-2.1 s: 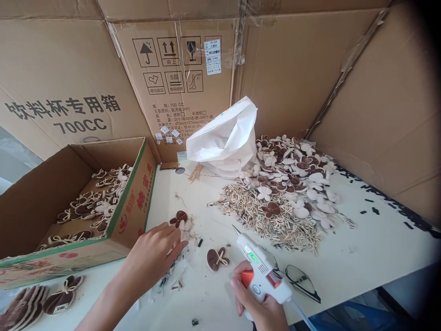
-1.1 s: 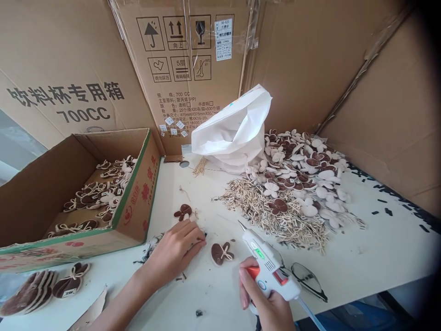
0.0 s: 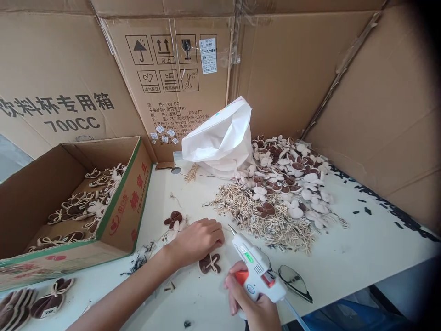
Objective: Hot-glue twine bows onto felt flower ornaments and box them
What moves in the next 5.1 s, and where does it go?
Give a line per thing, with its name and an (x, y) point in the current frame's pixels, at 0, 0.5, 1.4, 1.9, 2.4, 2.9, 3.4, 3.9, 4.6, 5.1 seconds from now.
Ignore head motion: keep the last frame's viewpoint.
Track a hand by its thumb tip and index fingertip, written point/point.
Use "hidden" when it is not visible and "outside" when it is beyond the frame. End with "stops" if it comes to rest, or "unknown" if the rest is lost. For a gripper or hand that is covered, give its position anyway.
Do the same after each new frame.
brown felt ornament with twine bow: (209, 263) (209, 263) (206, 260) (213, 284) (216, 296) (220, 289) stops
left hand: (224, 239)/(221, 246) (197, 239)/(202, 248) (201, 254)/(201, 257) (207, 276)/(205, 277) (211, 273)/(217, 276) (204, 264)/(215, 267) (209, 271)/(207, 274) (206, 275)/(208, 275) (208, 278)/(201, 280) (204, 270)/(210, 270)
right hand: (228, 272)/(231, 274) (230, 269)/(232, 276) (229, 270)/(235, 271) (224, 272)/(234, 272) (225, 273)/(231, 271) (229, 269)/(236, 264) stops

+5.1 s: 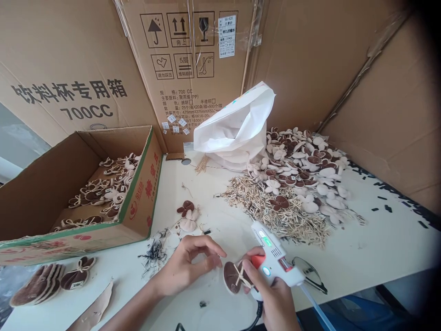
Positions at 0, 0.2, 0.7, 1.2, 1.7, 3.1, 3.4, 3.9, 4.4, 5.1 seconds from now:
tiny cream label tag: (226, 266) (227, 266) hidden hidden hidden hidden hidden hidden (230, 284) hidden
left hand: (220, 257)/(225, 257) (225, 262)/(227, 262) (232, 292)/(233, 287) (232, 298)/(224, 277) (230, 291)/(223, 277) (228, 283)/(226, 269) (229, 282)/(227, 269) (230, 280)/(227, 268) (229, 276)/(227, 265) (232, 262)/(223, 283)

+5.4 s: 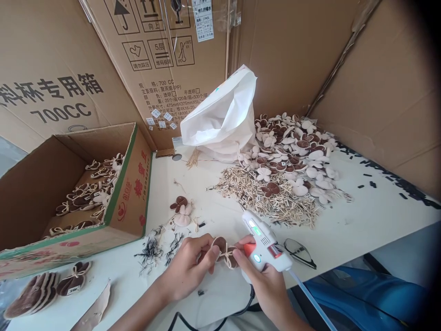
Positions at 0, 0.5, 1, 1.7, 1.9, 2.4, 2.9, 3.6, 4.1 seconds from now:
left hand: (220, 244)/(212, 264) (220, 257)/(204, 265) (220, 247)/(205, 263) (216, 242)/(213, 270) (223, 250)/(215, 270) (220, 248)/(222, 270) (223, 255)/(218, 271) (225, 261)/(226, 271) (213, 240)/(197, 259)

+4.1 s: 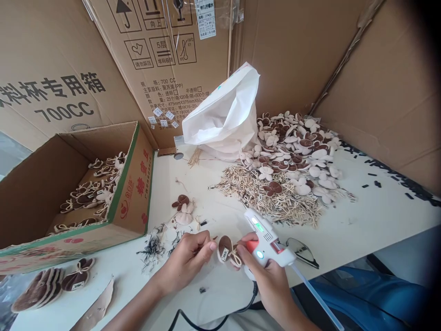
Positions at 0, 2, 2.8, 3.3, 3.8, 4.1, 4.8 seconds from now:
white hot glue gun: (267, 241) (261, 243) (262, 242) (262, 241) (260, 241) stops
tiny cream label tag: (225, 254) (220, 257) (224, 252) (223, 242) hidden hidden hidden
left hand: (215, 239)/(199, 258) (231, 257)/(232, 272) (231, 259)/(222, 268) (211, 233)/(204, 262) (221, 243)/(215, 264) (223, 252)/(215, 269) (221, 242)/(221, 266)
right hand: (240, 244)/(243, 243) (233, 247)/(239, 245) (236, 245)/(239, 245) (235, 244)/(239, 245) (233, 247)/(238, 246) stops

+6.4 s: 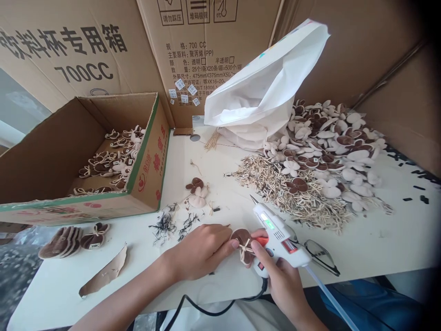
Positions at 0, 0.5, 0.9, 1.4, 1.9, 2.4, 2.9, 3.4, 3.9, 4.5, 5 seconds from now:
left hand: (238, 241)/(233, 254) (237, 243)/(227, 254) (238, 243)/(227, 254) (238, 243)/(226, 253) (238, 243)/(226, 254) (237, 243)/(226, 253) (238, 243)/(227, 254) (238, 243)/(227, 254) (238, 243)/(224, 255) (238, 237)/(232, 257) (241, 236)/(240, 264)

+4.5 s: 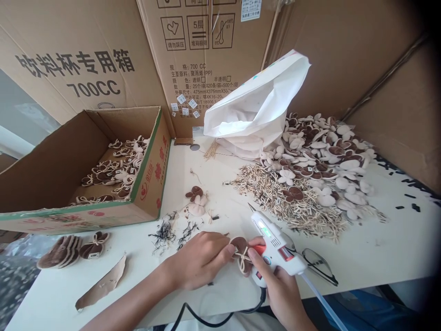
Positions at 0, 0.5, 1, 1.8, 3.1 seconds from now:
left hand: (236, 246)/(231, 266) (239, 244)/(239, 273) (240, 243)/(240, 274) (224, 223)/(220, 248) (224, 225)/(221, 247)

